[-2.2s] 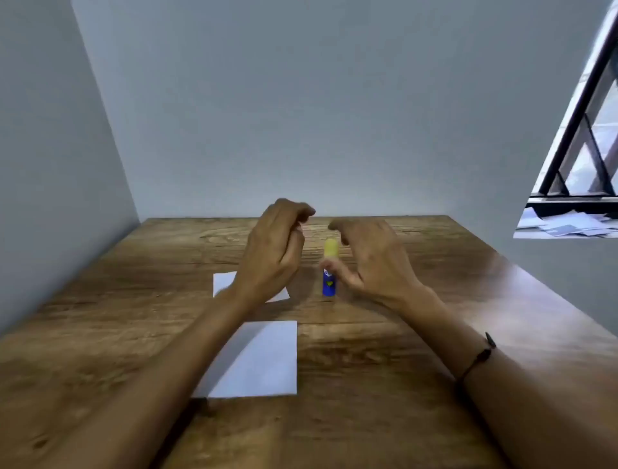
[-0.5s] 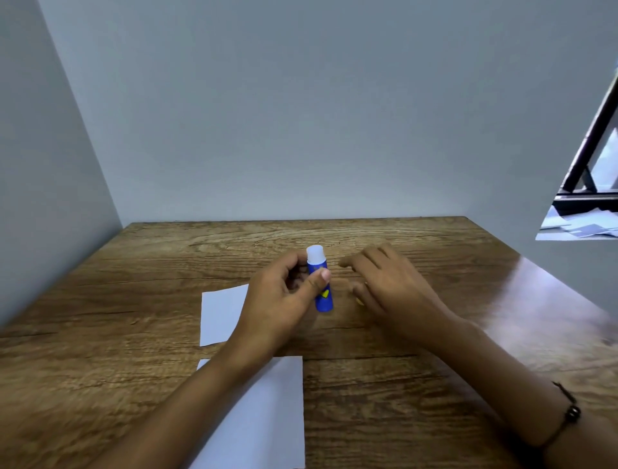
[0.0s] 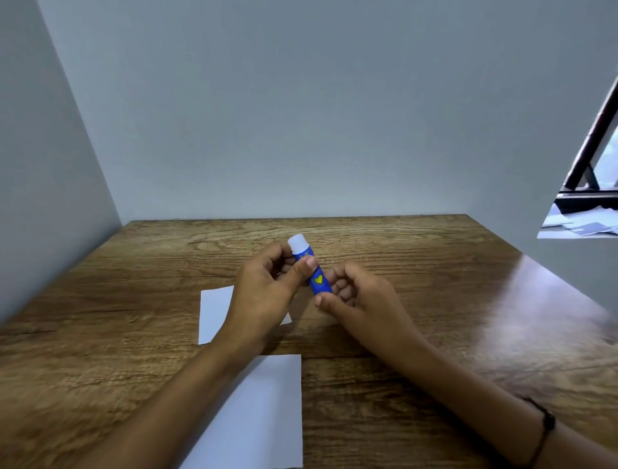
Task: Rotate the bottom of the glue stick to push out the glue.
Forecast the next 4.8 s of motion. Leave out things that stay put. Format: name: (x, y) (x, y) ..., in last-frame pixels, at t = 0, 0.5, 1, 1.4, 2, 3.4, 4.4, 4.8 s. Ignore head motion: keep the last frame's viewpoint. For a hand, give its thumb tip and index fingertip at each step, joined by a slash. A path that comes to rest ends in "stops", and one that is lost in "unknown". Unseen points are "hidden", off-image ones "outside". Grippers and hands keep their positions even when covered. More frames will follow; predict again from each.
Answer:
blue glue stick: (311, 266) (308, 269) (307, 265) (304, 266) (304, 267) (303, 276) stops
left hand: (315, 258)/(316, 259) (309, 254)/(313, 258) (307, 257)/(312, 256) (303, 254)/(310, 254) (303, 257)/(309, 257) (302, 262)/(309, 268) stops
right hand: (314, 295)/(320, 286) (318, 284)/(313, 293) (312, 297)/(319, 281) (314, 290)/(310, 284) (310, 300)/(315, 288) (316, 297)/(313, 296) (318, 302)/(313, 285) (320, 302)/(311, 287)

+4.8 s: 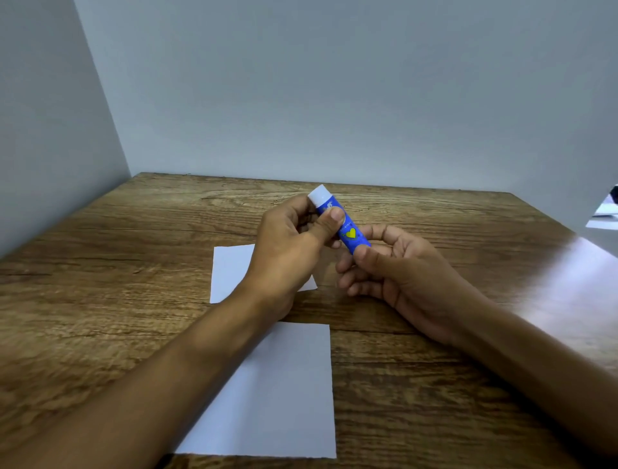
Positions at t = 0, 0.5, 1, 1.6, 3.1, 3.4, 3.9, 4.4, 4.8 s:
right hand: (355, 251)/(341, 239) (353, 247)/(341, 246) (355, 246)/(340, 246) (349, 255)/(344, 242) (360, 235)/(345, 253) (350, 250)/(347, 244) (361, 235)/(347, 251) (359, 239)/(347, 254) (352, 249)/(351, 245)

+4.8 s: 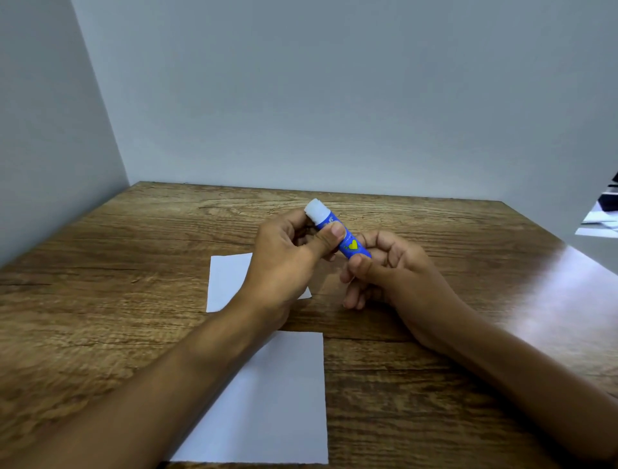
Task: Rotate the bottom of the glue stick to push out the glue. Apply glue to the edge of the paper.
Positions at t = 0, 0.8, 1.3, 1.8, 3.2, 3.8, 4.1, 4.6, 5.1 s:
blue glue stick: (338, 231) (335, 230) (332, 230) (331, 227) (354, 248) (307, 219) stops
smaller white paper square: (239, 280) (239, 280) (239, 280) (239, 280) (277, 284) stops
left hand: (340, 224)/(341, 230) (337, 222)/(340, 226) (338, 224)/(340, 228) (336, 220)/(337, 225) (294, 280)/(293, 254) (297, 288)/(284, 265) (298, 289)/(285, 267) (297, 289)/(284, 267) (304, 291)/(286, 266)
right hand: (345, 258)/(344, 254) (344, 268)/(339, 250) (347, 255)/(344, 254) (349, 256)/(335, 256) (348, 231)/(349, 242) (298, 221)/(303, 216) (296, 227)/(304, 220) stops

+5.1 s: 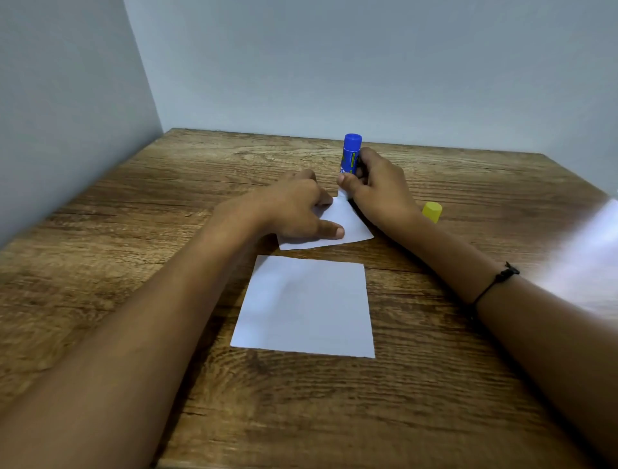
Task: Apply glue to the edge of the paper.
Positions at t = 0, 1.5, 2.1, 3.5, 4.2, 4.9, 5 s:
blue glue stick: (349, 165) (355, 178) (356, 181) (364, 166) (357, 166) (361, 173) (362, 175)
smaller white paper square: (322, 224) (320, 223) (309, 217) (333, 223) stops
left hand: (344, 229)/(324, 209) (340, 226)/(321, 213) (330, 215)/(307, 206) (351, 224)/(345, 197) stops
right hand: (340, 169)/(345, 162) (342, 185)/(348, 181) (344, 189)/(348, 184) (353, 168)/(357, 162) (345, 171)/(353, 162) (347, 178)/(356, 170) (350, 180)/(358, 175)

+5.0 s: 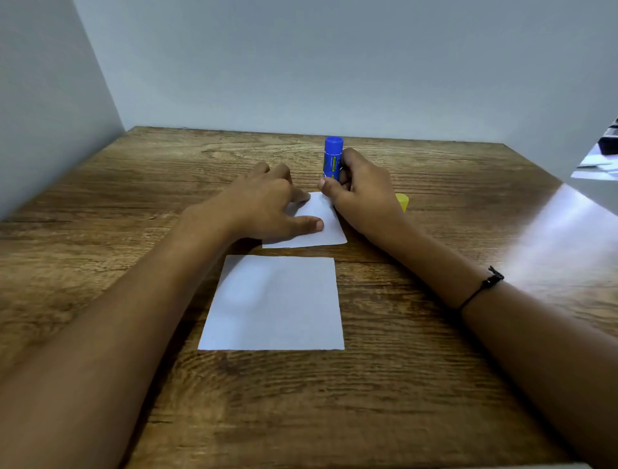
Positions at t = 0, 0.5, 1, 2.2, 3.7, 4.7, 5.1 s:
blue glue stick: (331, 168) (336, 176) (340, 184) (363, 175) (339, 164) (340, 167) (342, 170)
left hand: (322, 221)/(312, 191) (322, 221)/(310, 191) (322, 220)/(310, 191) (314, 209)/(285, 193) (336, 224)/(326, 201) (338, 227)/(325, 203) (337, 225)/(325, 198)
right hand: (320, 174)/(328, 168) (322, 181)/(330, 176) (329, 193)/(335, 187) (347, 178)/(356, 182) (327, 167)/(337, 158) (329, 170)/(340, 161) (329, 176)/(339, 166)

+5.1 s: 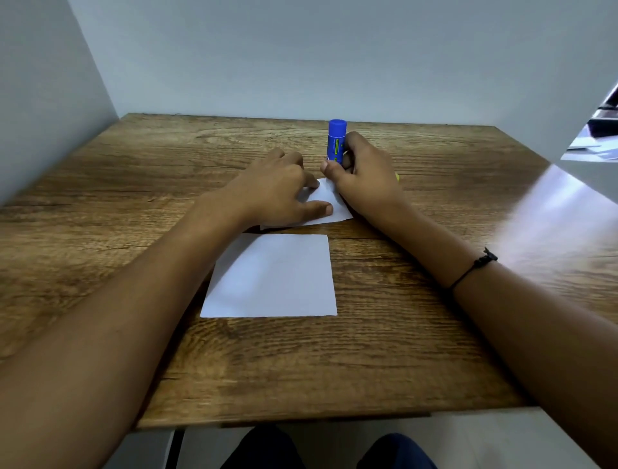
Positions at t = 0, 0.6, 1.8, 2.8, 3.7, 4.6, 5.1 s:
blue glue stick: (335, 152) (334, 156) (344, 147) (338, 142) (332, 144) (336, 157) (341, 172)
smaller white paper square: (307, 203) (300, 198) (296, 194) (304, 200) stops
left hand: (331, 205)/(319, 180) (330, 197)/(304, 184) (309, 183)/(273, 178) (322, 197)/(321, 177) (320, 197)/(324, 176) (322, 198)/(314, 183) (321, 198)/(309, 195)
right hand: (322, 157)/(332, 148) (321, 162)/(329, 156) (332, 149)/(341, 150) (324, 143)/(335, 136) (317, 150)/(333, 142) (321, 164)/(337, 160) (327, 183)/(342, 176)

